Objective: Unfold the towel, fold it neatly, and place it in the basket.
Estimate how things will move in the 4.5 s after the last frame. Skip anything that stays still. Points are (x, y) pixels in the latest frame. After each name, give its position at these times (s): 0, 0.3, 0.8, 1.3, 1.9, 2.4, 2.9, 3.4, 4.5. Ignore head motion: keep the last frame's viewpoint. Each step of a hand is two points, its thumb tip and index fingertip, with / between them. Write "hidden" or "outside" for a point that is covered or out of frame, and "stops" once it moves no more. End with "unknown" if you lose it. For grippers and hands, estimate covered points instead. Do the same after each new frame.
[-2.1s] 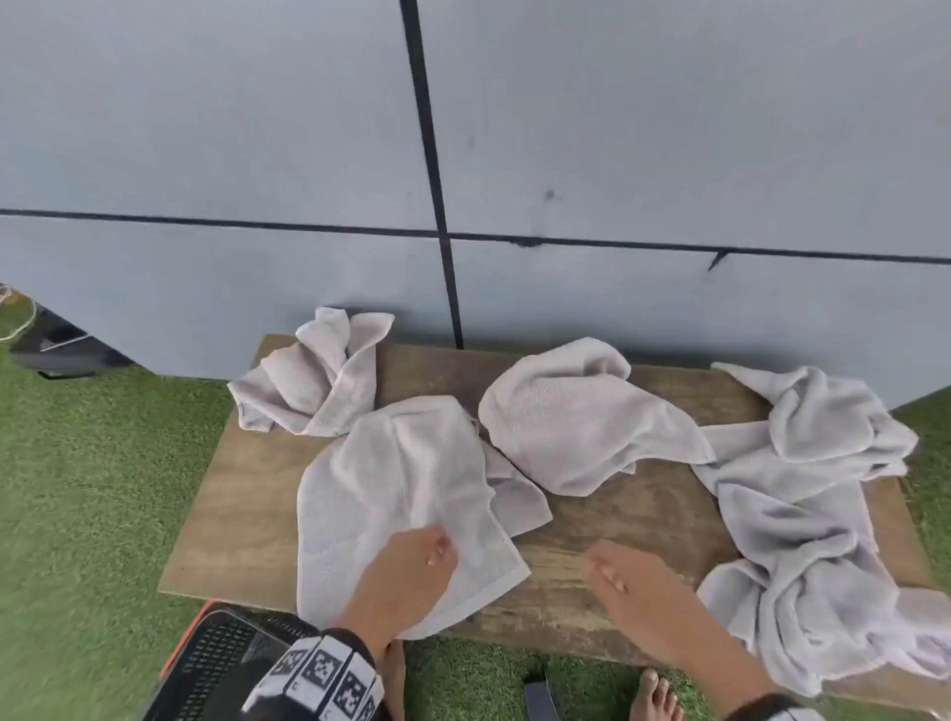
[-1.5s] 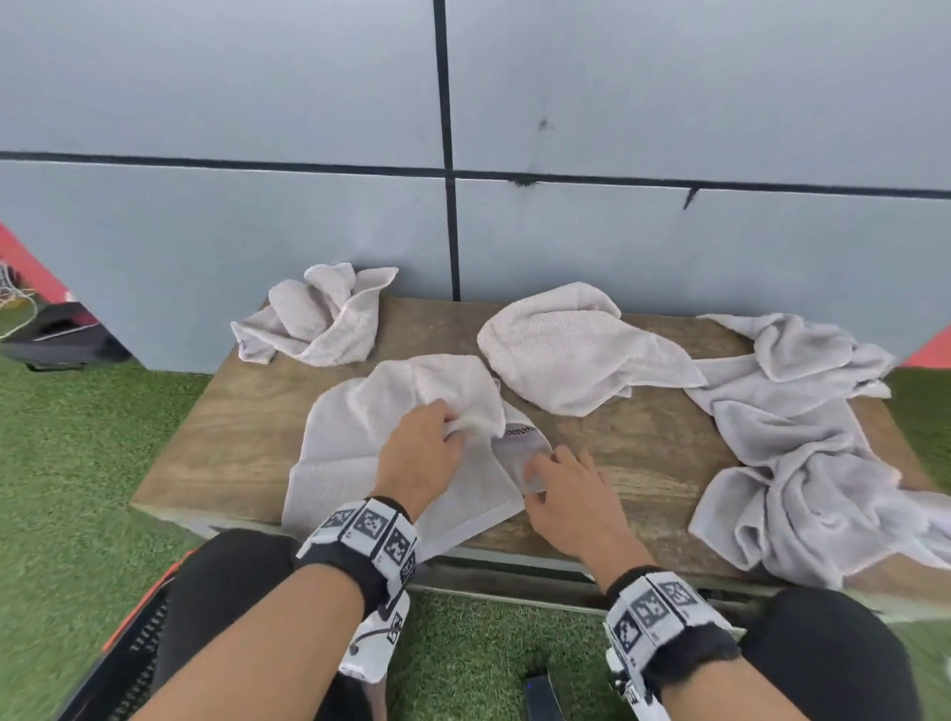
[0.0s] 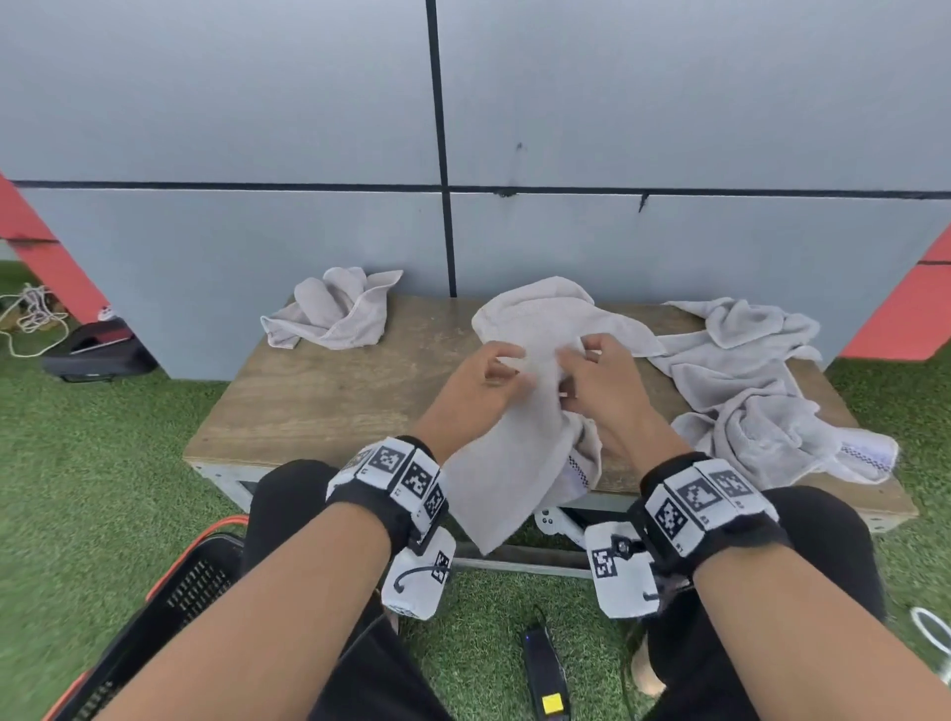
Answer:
light grey towel with checkered stripe: (523, 443) (559, 441) (533, 442) (524, 388) (536, 378) (545, 380) (546, 369) (529, 361) (490, 372)
left hand: (532, 377)/(527, 358) (525, 412)/(525, 421) (522, 327)/(539, 328) (482, 284)/(472, 290) (492, 266)/(505, 268) (543, 320)/(532, 313) (538, 325)/(525, 294) (529, 310)/(521, 302) (499, 282)/(491, 291)
right hand: (560, 352)/(567, 346) (575, 330)/(585, 327) (529, 400)/(554, 345) (553, 318)/(563, 341) (574, 360)/(582, 369) (538, 304)/(548, 316) (568, 307)/(578, 317) (578, 306)/(607, 325) (522, 314)/(547, 333)

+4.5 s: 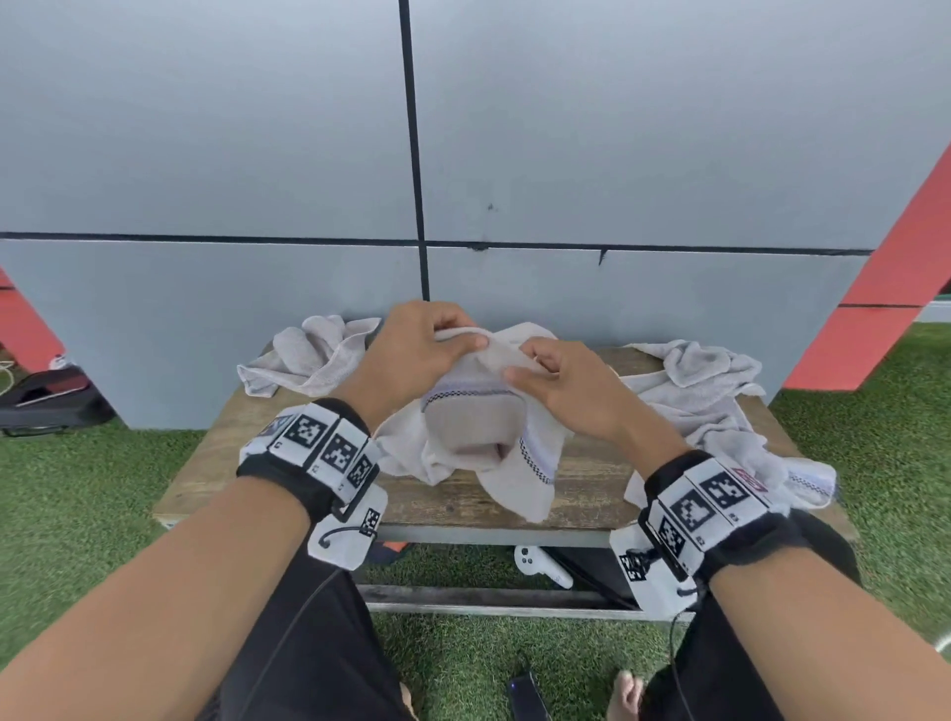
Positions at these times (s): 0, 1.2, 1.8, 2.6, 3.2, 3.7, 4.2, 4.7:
light grey towel with checkered stripe: (478, 424) (451, 479) (436, 255) (464, 241) (443, 264) (449, 273) (461, 382) (448, 394)
left hand: (483, 339)/(475, 347) (431, 454)/(427, 468) (397, 218)/(386, 236) (391, 181)/(394, 197) (346, 241)/(356, 237) (335, 245)/(344, 266) (355, 371)/(356, 392) (339, 342)/(345, 355)
right hand: (504, 368)/(527, 385) (472, 453)/(479, 461) (482, 229)/(494, 239) (531, 191)/(528, 195) (524, 223)/(525, 238) (551, 245)/(559, 266) (554, 349)/(555, 371) (517, 314)/(526, 331)

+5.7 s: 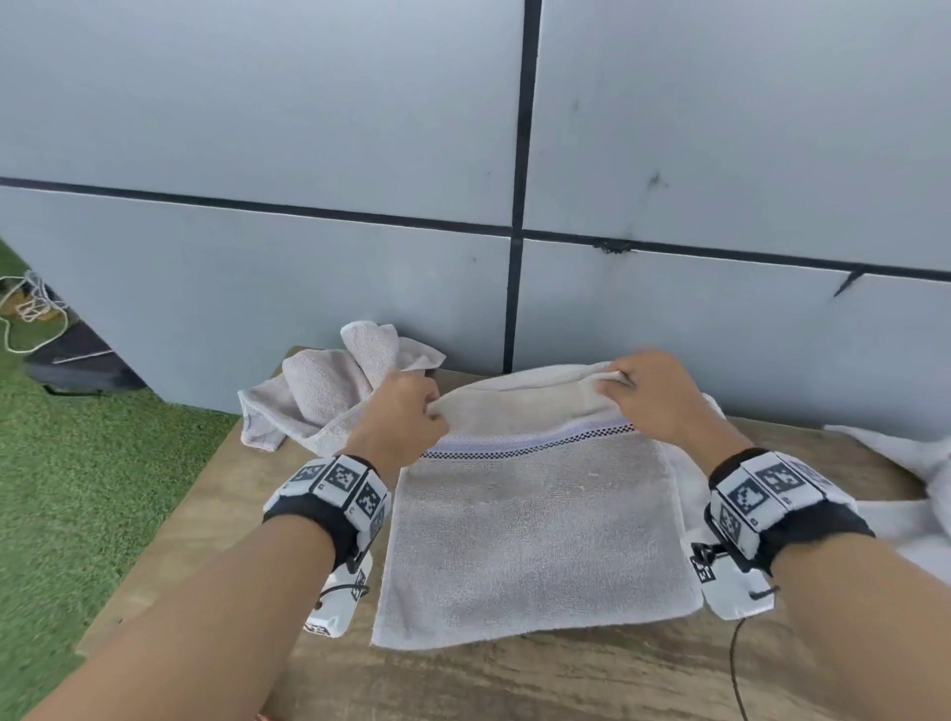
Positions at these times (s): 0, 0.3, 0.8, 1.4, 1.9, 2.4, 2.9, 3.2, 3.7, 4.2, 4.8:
light grey towel with checkered stripe: (535, 513) (542, 534) outside outside outside outside outside outside outside stops
left hand: (432, 416)/(422, 427) (394, 468)/(378, 469) (399, 641)/(387, 642) outside (686, 695)/(673, 699) (692, 671)/(681, 670) (667, 668)/(656, 657) (677, 682)/(687, 680) (693, 710)/(696, 708) (687, 680)/(666, 659) (685, 688)/(658, 666)
right hand: (601, 382)/(615, 399) (668, 427)/(671, 430) outside outside (690, 705)/(690, 658) (701, 632)/(682, 629) (704, 634)/(685, 645) (728, 621)/(714, 631) (697, 650)/(704, 618) (701, 659)/(699, 647) (704, 666)/(700, 655)

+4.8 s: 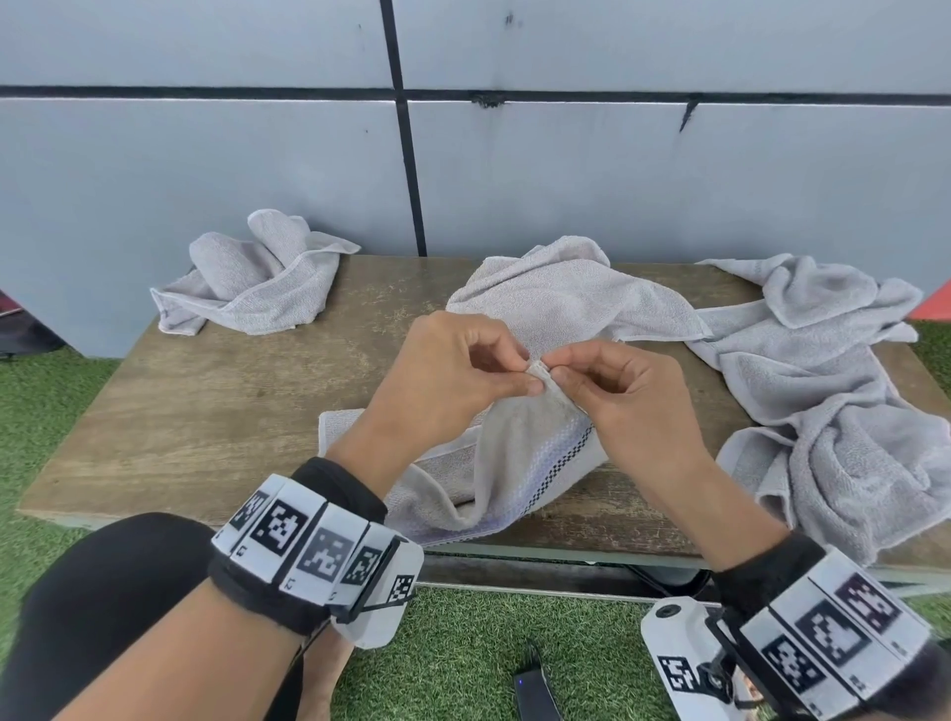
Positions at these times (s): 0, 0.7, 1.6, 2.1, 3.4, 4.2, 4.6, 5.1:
light grey towel with checkered stripe: (490, 468) (488, 471) (501, 452) (504, 441) (494, 450) (466, 385) (417, 120) (413, 474)
left hand: (539, 391)/(517, 379) (552, 388)/(523, 384) (441, 465)/(403, 470) (384, 473)/(354, 476) (325, 495)/(329, 476) (251, 327)/(244, 341) outside (221, 511)/(198, 528)
right hand: (553, 372)/(547, 363) (545, 371)/(540, 364) (623, 343)/(612, 342) (656, 336)/(645, 331) (637, 343)/(625, 337) (658, 282)/(649, 287) outside (619, 453)/(626, 481)

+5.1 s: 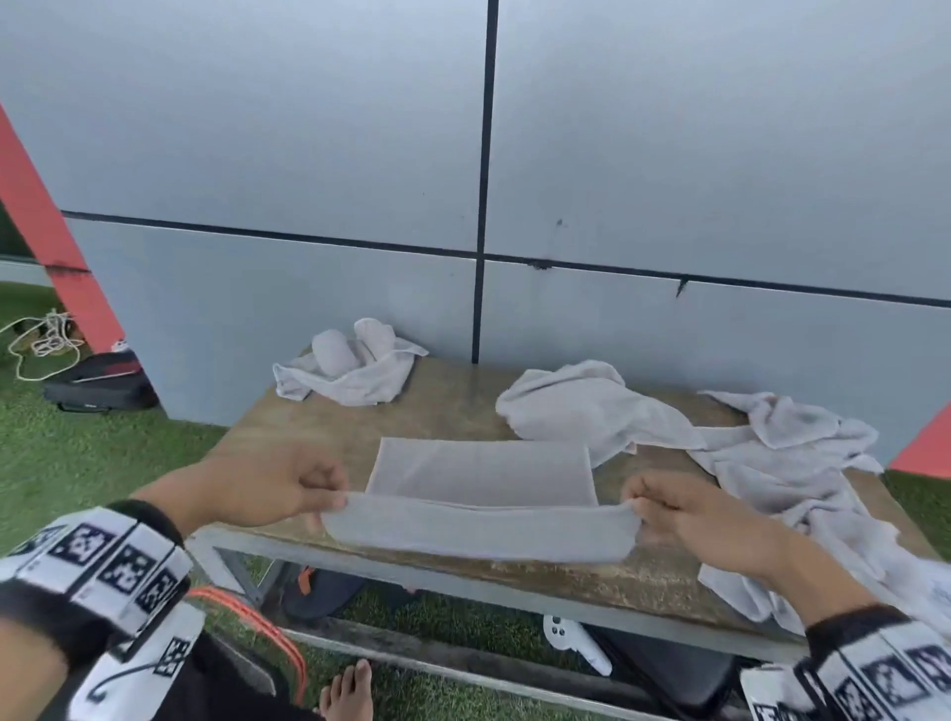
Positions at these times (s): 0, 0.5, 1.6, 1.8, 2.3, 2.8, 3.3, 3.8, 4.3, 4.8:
light grey towel with checkered stripe: (481, 498) (471, 553) (478, 543) (479, 548) (490, 489) (513, 503) stops
left hand: (347, 507)/(332, 514) (337, 487)/(329, 493) (374, 485)/(369, 481) (372, 490)/(367, 491) (381, 420)/(375, 433) (397, 519)/(390, 503) (397, 509)/(380, 521) (399, 529)/(390, 520) (508, 487)/(505, 452) (475, 483)/(465, 445)
right hand: (628, 504)/(632, 522) (618, 523)/(615, 540) (579, 482)/(579, 485) (571, 494)/(577, 497) (612, 454)/(606, 467) (650, 564)/(631, 544) (636, 541)/(653, 570) (643, 554)/(663, 568) (518, 499)/(519, 460) (531, 497)/(557, 457)

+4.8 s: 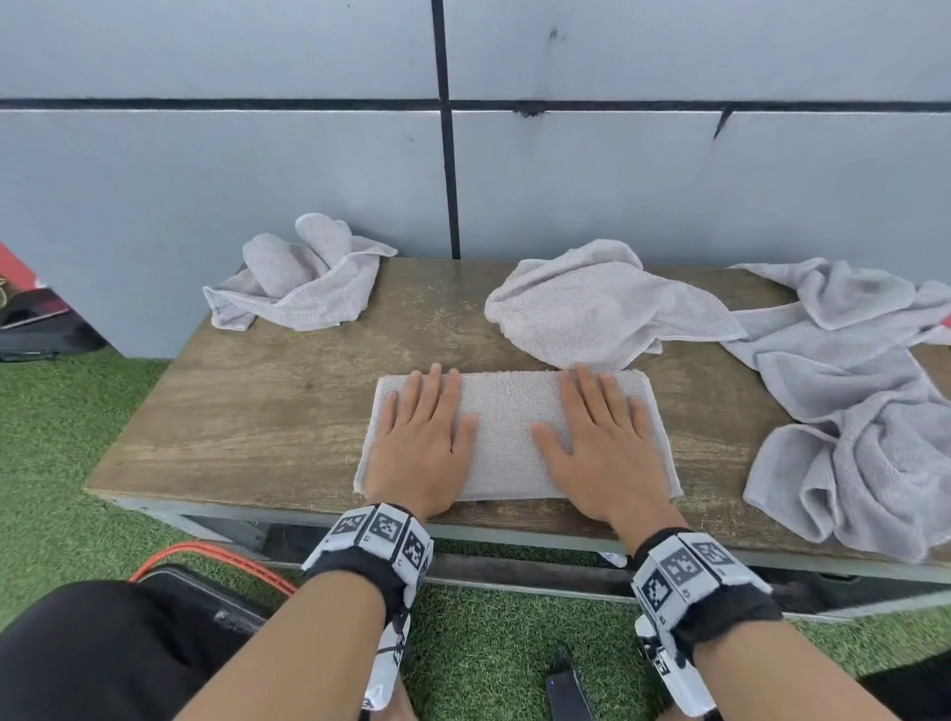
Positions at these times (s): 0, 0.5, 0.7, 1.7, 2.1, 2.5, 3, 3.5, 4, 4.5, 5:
light grey towel with checkered stripe: (514, 434) (514, 434) (514, 434) (455, 436) (475, 434) (500, 411) (518, 461) (524, 455) (525, 442) stops
left hand: (469, 413)/(452, 367) (445, 414)/(425, 371) (437, 417)/(414, 376) (414, 477)/(352, 465) (410, 474)/(401, 490) (436, 423)/(440, 417) (478, 493)/(466, 455) (473, 402)/(461, 433) (461, 391)/(451, 418) (468, 388)/(452, 409) (514, 425)/(502, 379)
right hand: (539, 423)/(567, 369) (571, 424)/(607, 373) (592, 421)/(642, 378) (492, 380)/(497, 368) (535, 494)/(500, 438) (492, 508)/(483, 447) (553, 460)/(538, 472) (567, 433)/(570, 445) (571, 413)/(592, 447) (573, 413)/(589, 445) (529, 435)/(523, 389)

